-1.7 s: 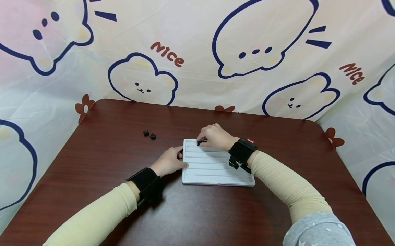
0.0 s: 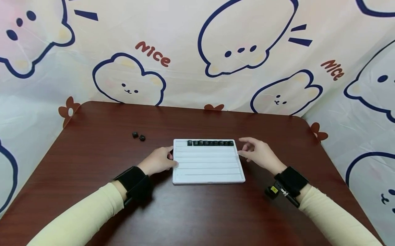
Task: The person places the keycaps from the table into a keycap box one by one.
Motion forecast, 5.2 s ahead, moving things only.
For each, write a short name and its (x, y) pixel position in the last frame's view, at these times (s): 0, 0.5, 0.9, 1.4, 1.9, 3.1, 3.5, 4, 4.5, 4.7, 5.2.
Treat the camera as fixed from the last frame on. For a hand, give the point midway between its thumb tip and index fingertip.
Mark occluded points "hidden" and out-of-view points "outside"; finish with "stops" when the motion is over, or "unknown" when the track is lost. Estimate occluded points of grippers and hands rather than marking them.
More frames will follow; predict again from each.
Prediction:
black keycap: (135, 135) (135, 135) (135, 135) (135, 134) (136, 135) (135, 132) (134, 129) (152, 129) (163, 133) (171, 135) (181, 139)
left hand: (182, 155) (182, 155) (178, 153) (145, 134) (143, 134) (144, 133) (143, 129) (160, 130) (172, 135) (179, 136) (190, 141)
right hand: (245, 147) (243, 157) stops

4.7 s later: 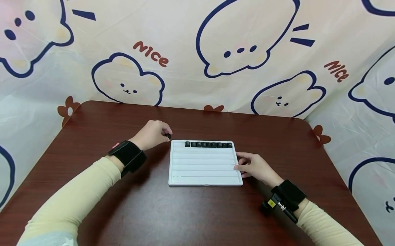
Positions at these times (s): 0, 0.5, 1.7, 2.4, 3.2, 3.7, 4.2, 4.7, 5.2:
black keycap: (169, 136) (179, 140) (182, 143) stops
left hand: (177, 137) (187, 142) (189, 145) (190, 144) (185, 139) (160, 135) (148, 138) stops

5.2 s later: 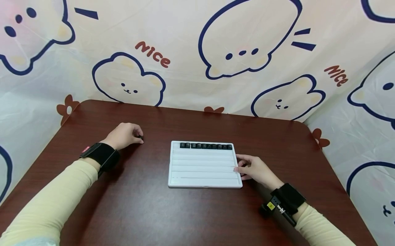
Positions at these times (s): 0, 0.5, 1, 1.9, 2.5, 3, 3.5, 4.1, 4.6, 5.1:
black keycap: (140, 137) (146, 137) (157, 138) (175, 140) stops
left hand: (149, 139) (155, 139) (166, 140) (184, 141) (186, 146) stops

